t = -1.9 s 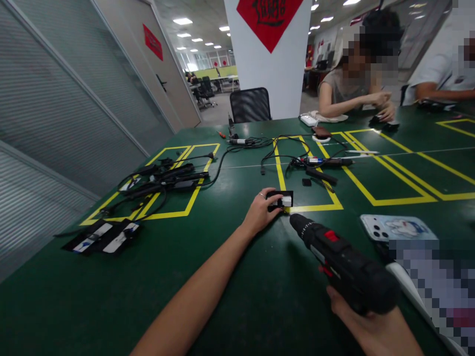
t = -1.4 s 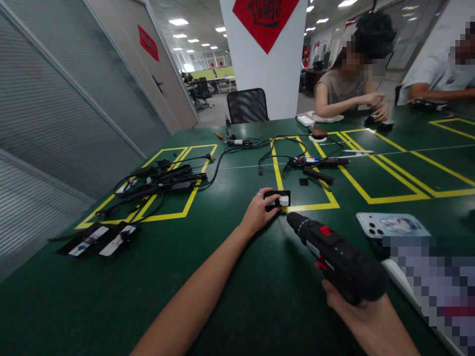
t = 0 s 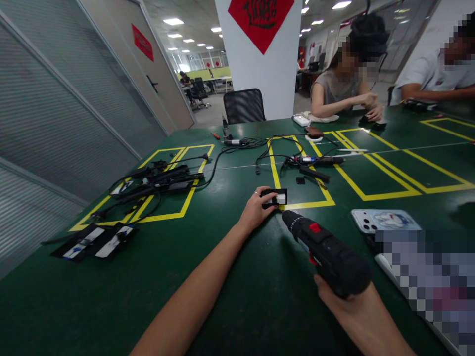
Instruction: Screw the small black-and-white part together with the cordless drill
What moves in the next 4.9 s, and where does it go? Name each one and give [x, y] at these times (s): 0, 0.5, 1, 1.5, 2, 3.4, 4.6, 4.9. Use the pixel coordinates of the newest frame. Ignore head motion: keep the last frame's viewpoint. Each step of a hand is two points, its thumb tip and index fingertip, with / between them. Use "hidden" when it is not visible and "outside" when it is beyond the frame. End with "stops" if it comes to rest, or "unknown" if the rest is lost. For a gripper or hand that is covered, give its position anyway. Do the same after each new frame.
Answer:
black and red cordless drill: [329, 255] [328, 255] [325, 255] [326, 254] [326, 254] [317, 259] stops
right hand: [318, 277]/[313, 265] [318, 277]/[313, 262] [315, 279]/[310, 270] [315, 273]/[312, 266] [310, 263]/[311, 248] [311, 274]/[313, 231] [299, 271]/[305, 235] [301, 273]/[304, 239]

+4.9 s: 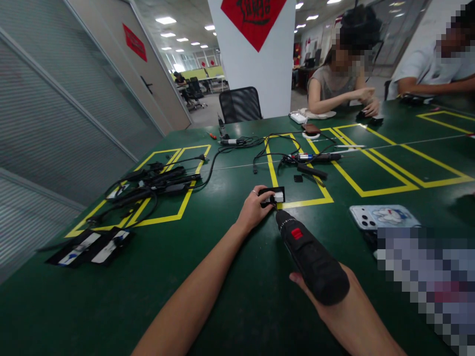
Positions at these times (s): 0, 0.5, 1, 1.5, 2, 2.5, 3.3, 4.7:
right hand: [300, 273]/[301, 238] [302, 273]/[299, 240] [300, 273]/[296, 249] [300, 276]/[297, 239] [301, 275]/[297, 240] [301, 272]/[297, 239] [305, 272]/[298, 239] [310, 272]/[300, 244]

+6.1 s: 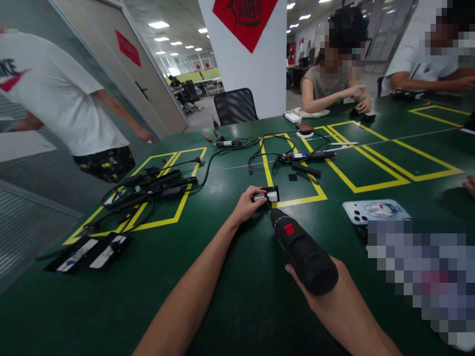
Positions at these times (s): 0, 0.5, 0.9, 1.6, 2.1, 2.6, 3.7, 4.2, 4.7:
right hand: [302, 269]/[292, 246] [304, 268]/[293, 253] [305, 270]/[294, 260] [305, 271]/[294, 259] [307, 272]/[294, 257] [305, 271]/[294, 257] [304, 270]/[292, 258] [301, 269]/[292, 256] [300, 268]/[291, 253]

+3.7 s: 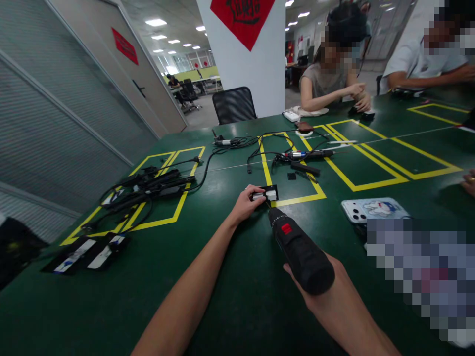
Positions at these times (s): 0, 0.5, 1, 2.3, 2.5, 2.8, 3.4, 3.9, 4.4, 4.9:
right hand: [303, 269]/[290, 257] [299, 268]/[290, 255] [299, 267]/[289, 252] [303, 270]/[292, 257] [303, 270]/[291, 255] [293, 264]/[289, 241] [295, 264]/[291, 245] [296, 265]/[294, 238] stops

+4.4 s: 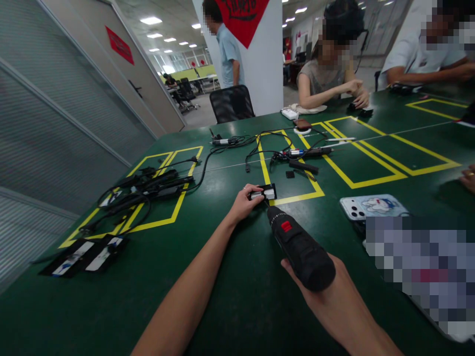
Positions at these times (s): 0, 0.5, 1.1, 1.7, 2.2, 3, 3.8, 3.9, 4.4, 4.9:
right hand: [295, 264]/[290, 236] [297, 264]/[289, 236] [297, 264]/[289, 238] [294, 263]/[289, 242] [294, 262]/[289, 242] [292, 264]/[290, 242] [292, 264]/[290, 240] [292, 263]/[291, 239] [293, 263]/[289, 238] [293, 263]/[290, 247]

